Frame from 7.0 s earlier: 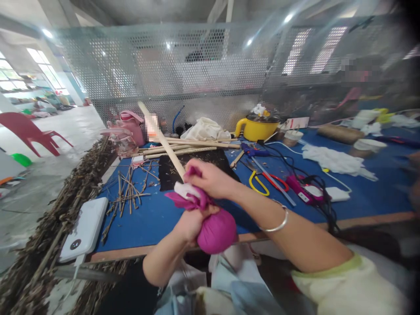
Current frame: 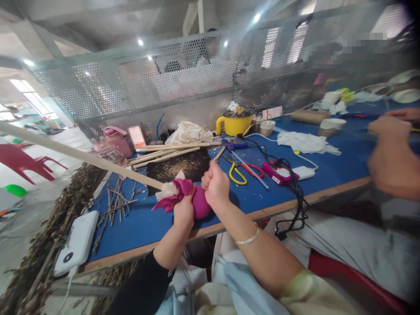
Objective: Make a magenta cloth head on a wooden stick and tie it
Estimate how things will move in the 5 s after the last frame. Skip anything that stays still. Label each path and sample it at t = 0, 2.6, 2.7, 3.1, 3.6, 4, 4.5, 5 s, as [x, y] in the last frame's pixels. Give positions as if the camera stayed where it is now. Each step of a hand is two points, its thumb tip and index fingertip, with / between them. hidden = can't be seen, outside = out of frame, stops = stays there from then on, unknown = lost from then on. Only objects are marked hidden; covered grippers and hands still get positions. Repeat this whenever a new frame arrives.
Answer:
wooden stick with magenta cloth head: [185, 196] [153, 198] [157, 198] [176, 172] [167, 189] [169, 208] [172, 209] [173, 203]
left hand: [197, 186]/[195, 189] outside/[101, 41] [40, 14]/[123, 50] [177, 225]/[161, 180] [145, 232]/[155, 188] [168, 243]/[183, 218] [187, 239]/[194, 221] [187, 217]/[188, 211]
right hand: [224, 146]/[226, 169] [158, 211]/[155, 209] [159, 210]/[159, 207] unknown

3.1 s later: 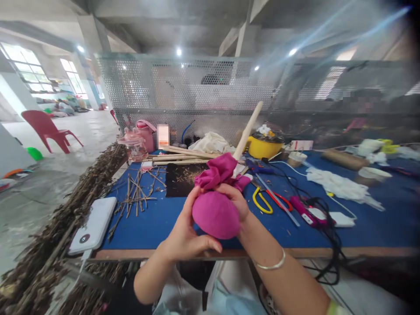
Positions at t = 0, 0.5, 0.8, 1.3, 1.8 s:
wooden stick with magenta cloth head: [220, 186] [210, 201] [201, 220] [201, 221] [203, 215]
left hand: [215, 243]/[199, 188] [187, 243]/[192, 195] [203, 262]/[211, 235] [216, 261]/[223, 242] [216, 235]/[217, 228]

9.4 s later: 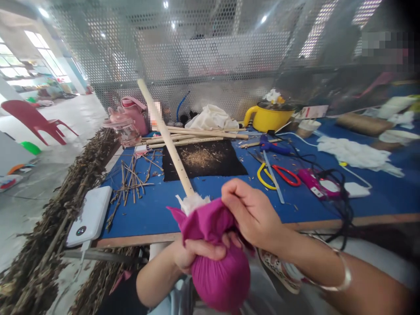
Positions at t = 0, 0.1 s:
wooden stick with magenta cloth head: [209, 234] [210, 246]
left hand: [226, 251]/[233, 249] [233, 276]/[236, 268]
right hand: [220, 194]/[220, 206] [202, 198]/[201, 203]

